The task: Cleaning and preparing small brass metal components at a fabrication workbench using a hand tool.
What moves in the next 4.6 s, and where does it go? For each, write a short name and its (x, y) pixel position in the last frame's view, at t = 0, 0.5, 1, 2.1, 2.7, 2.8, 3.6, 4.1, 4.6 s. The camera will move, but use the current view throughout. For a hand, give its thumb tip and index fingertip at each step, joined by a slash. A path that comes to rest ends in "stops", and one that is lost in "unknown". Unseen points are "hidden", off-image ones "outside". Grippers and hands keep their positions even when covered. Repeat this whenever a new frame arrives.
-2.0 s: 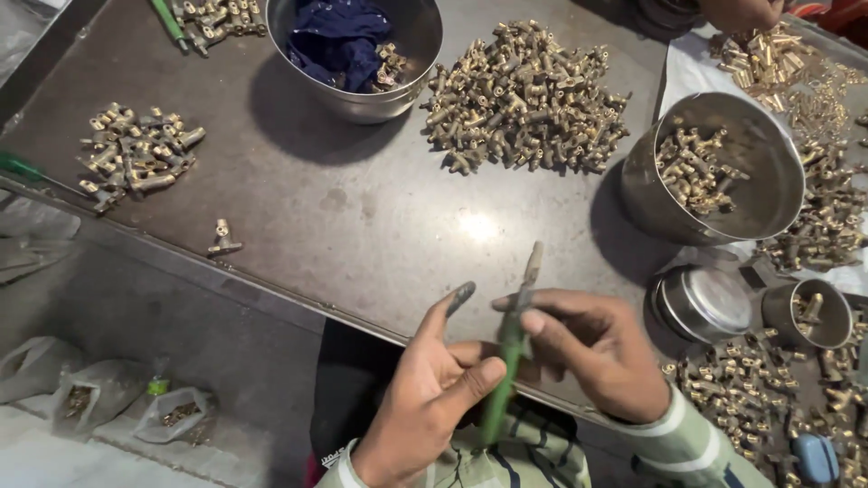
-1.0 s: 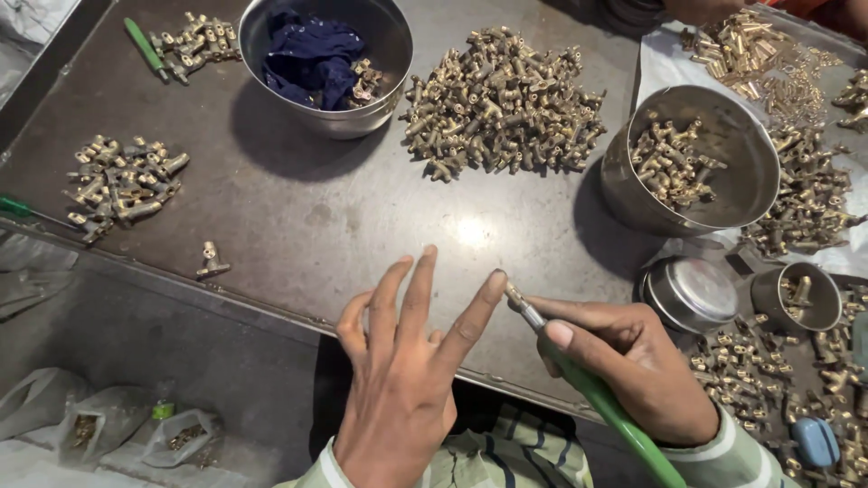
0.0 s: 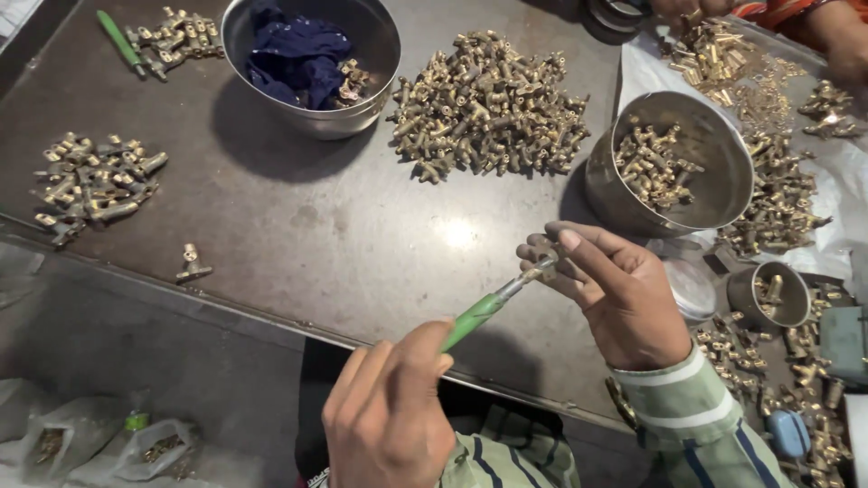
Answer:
green-handled hand tool: (464, 325) (462, 334) (455, 335) (475, 338) (458, 338) (457, 350) (460, 343) (455, 336) (464, 341)
brass valve fitting: (547, 263) (539, 279) (537, 277) (527, 277) (526, 273) (535, 285) (546, 280) (525, 279) (524, 283)
left hand: (433, 346)/(439, 320) (431, 355)/(425, 311) (433, 347)/(420, 302) (459, 362)/(449, 325) (458, 345)/(437, 295) (460, 352)/(436, 297) (457, 360)/(442, 305) (447, 352)/(434, 313) (447, 359)/(430, 316)
right hand: (577, 241)/(554, 230) (561, 278)/(544, 248) (567, 266)/(541, 235) (550, 266)/(533, 258) (549, 266)/(524, 251) (574, 281)/(551, 281) (575, 278)/(561, 257) (552, 274)/(529, 258) (542, 288)/(531, 278)

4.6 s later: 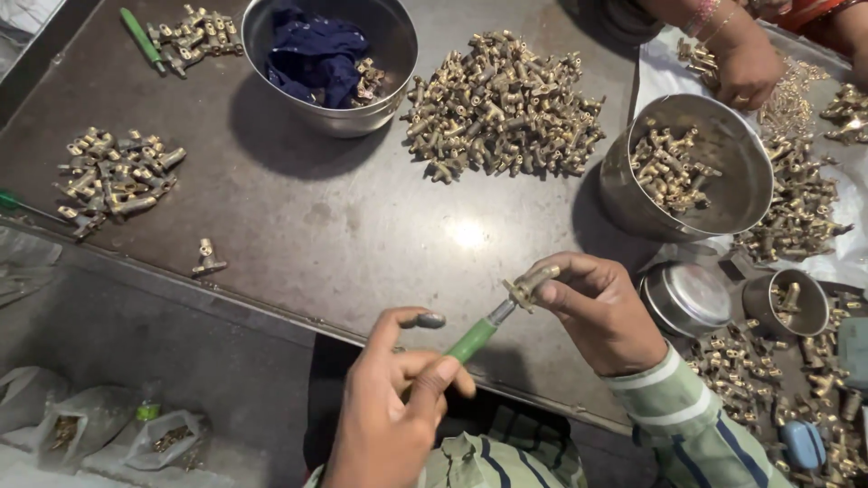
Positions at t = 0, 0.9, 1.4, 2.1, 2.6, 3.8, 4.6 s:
green-handled hand tool: (468, 344) (463, 362) (449, 340) (416, 317) (414, 305) (412, 377) (554, 375)
brass valve fitting: hidden hidden hidden hidden (492, 245) (435, 329) (581, 343)
left hand: (450, 362)/(433, 319) (457, 372)/(447, 314) (413, 377)/(429, 301) (407, 334)/(395, 277) (410, 318)/(393, 274) (394, 389)/(382, 348) (468, 384)/(442, 290)
right hand: (547, 291)/(536, 281) (556, 303)/(543, 285) (573, 269)/(533, 287) (478, 182)/(486, 174) (507, 251)/(502, 249) (449, 323)/(434, 303) (545, 333)/(521, 318)

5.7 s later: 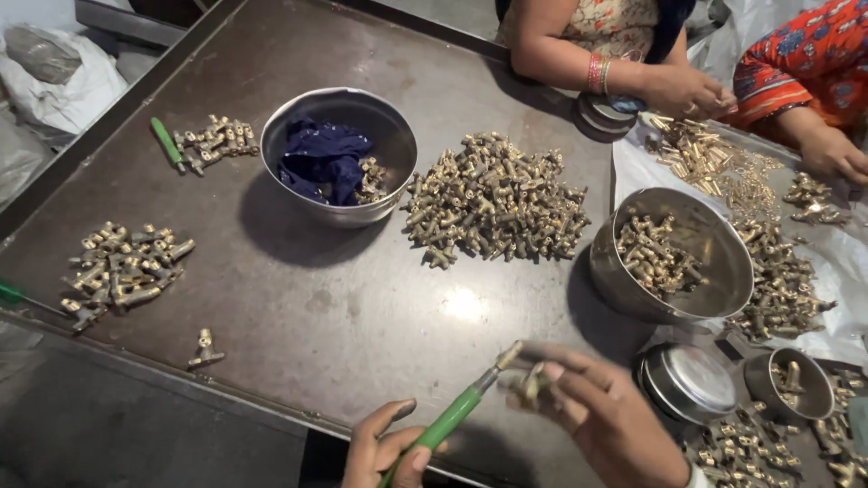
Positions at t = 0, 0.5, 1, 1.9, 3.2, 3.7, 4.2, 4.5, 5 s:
green-handled hand tool: (448, 420) (463, 437) (474, 450) (468, 441) (509, 383) (492, 394) (407, 394) (338, 395) (317, 341)
brass valve fitting: (529, 388) (534, 381) (558, 398) (528, 384) hidden hidden hidden hidden hidden
right hand: (551, 367)/(520, 355) (559, 363)/(531, 350) (576, 401)/(552, 372) (555, 373)/(536, 361) (629, 425)/(609, 413) unknown

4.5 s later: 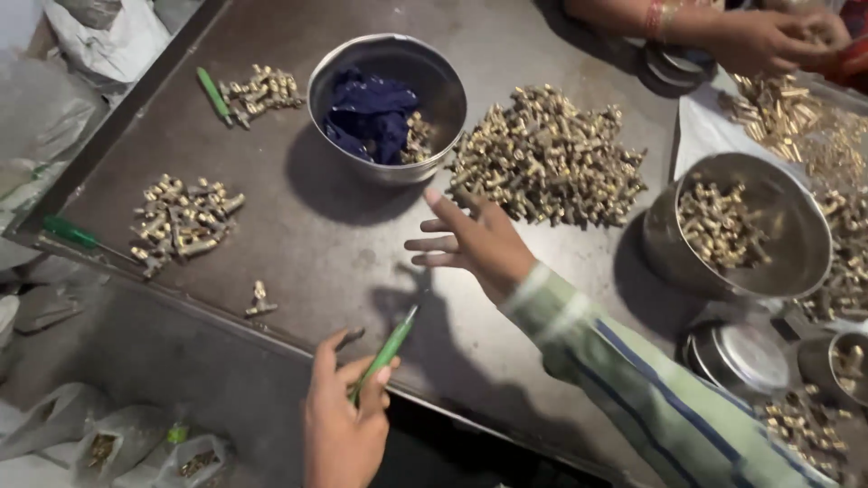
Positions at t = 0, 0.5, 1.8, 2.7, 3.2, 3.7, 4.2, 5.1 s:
green-handled hand tool: (384, 355) (364, 317) (307, 355) stops
large heap of brass fittings: (547, 160) (547, 160) (547, 160) (542, 196) (491, 299) (478, 334) (497, 326) (466, 339)
small brass pin: hidden hidden hidden (576, 111) (576, 111) (576, 111) (576, 111) (499, 328)
left hand: (389, 361)/(361, 323) (365, 315)/(340, 288) (450, 155)/(430, 118) (570, 103)/(573, 78) (514, 204)/(518, 177) (485, 249)/(489, 222) (492, 247)/(502, 213) (446, 329)/(424, 279)
right hand: (432, 195)/(449, 189) (384, 113)/(380, 102) (672, 185)/(681, 167) (609, 123)/(592, 121) (554, 228)/(541, 220) (532, 277)/(517, 263) (572, 192)/(567, 187) (523, 337)/(516, 317)

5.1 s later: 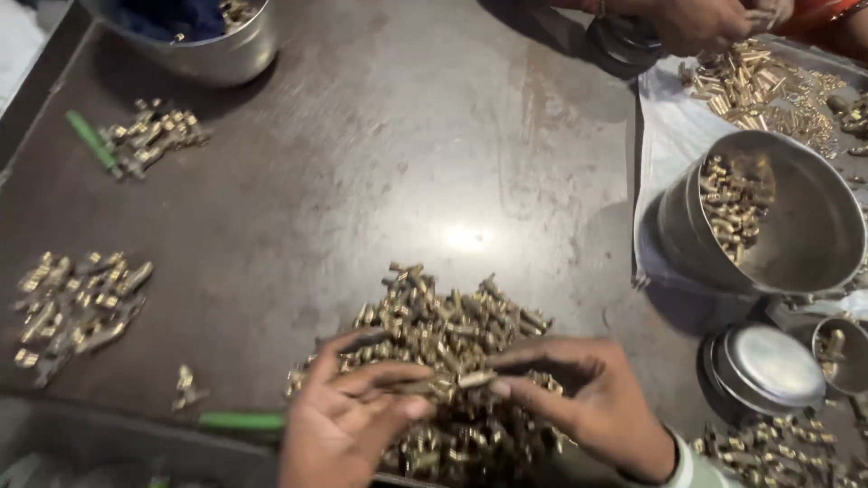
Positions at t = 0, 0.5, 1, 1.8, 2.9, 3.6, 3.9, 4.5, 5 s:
small brass pin: (475, 380) outside (437, 403) (396, 249) hidden hidden hidden hidden (359, 312)
left hand: (412, 390)/(380, 323) outside/(428, 459) (417, 431)/(372, 378) (389, 254)/(384, 205) (302, 359)/(254, 302) (351, 316)/(363, 257) (359, 311)/(366, 259) (370, 295)/(351, 247) (354, 323)/(330, 269)
right hand: (505, 386)/(494, 358) outside (529, 336)/(518, 315) (430, 270)/(434, 259) (493, 386)/(477, 364) (532, 327)/(521, 313) (533, 313)/(521, 303) (537, 300)/(528, 297) (415, 339)/(414, 316)

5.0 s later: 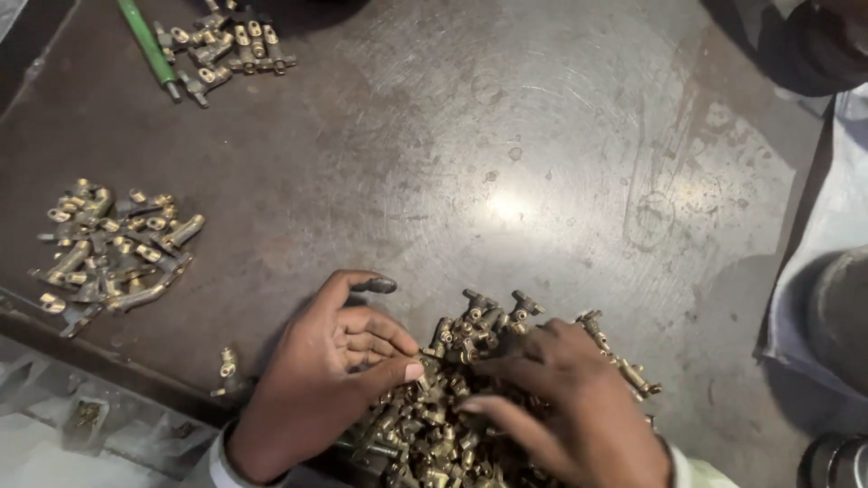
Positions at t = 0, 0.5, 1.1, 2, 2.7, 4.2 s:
green-handled hand tool: (260, 422) (260, 422) (260, 422) (260, 422) (260, 422) (289, 441)
small brass pin: (426, 355) (424, 456) outside hidden hidden hidden
flanged brass valve fitting: hidden (451, 443) outside outside outside hidden
left hand: (417, 367)/(398, 284) (406, 445)/(369, 354) outside outside outside (260, 450)/(278, 382)
right hand: (486, 406)/(487, 372) (471, 473)/(467, 431) outside outside outside outside

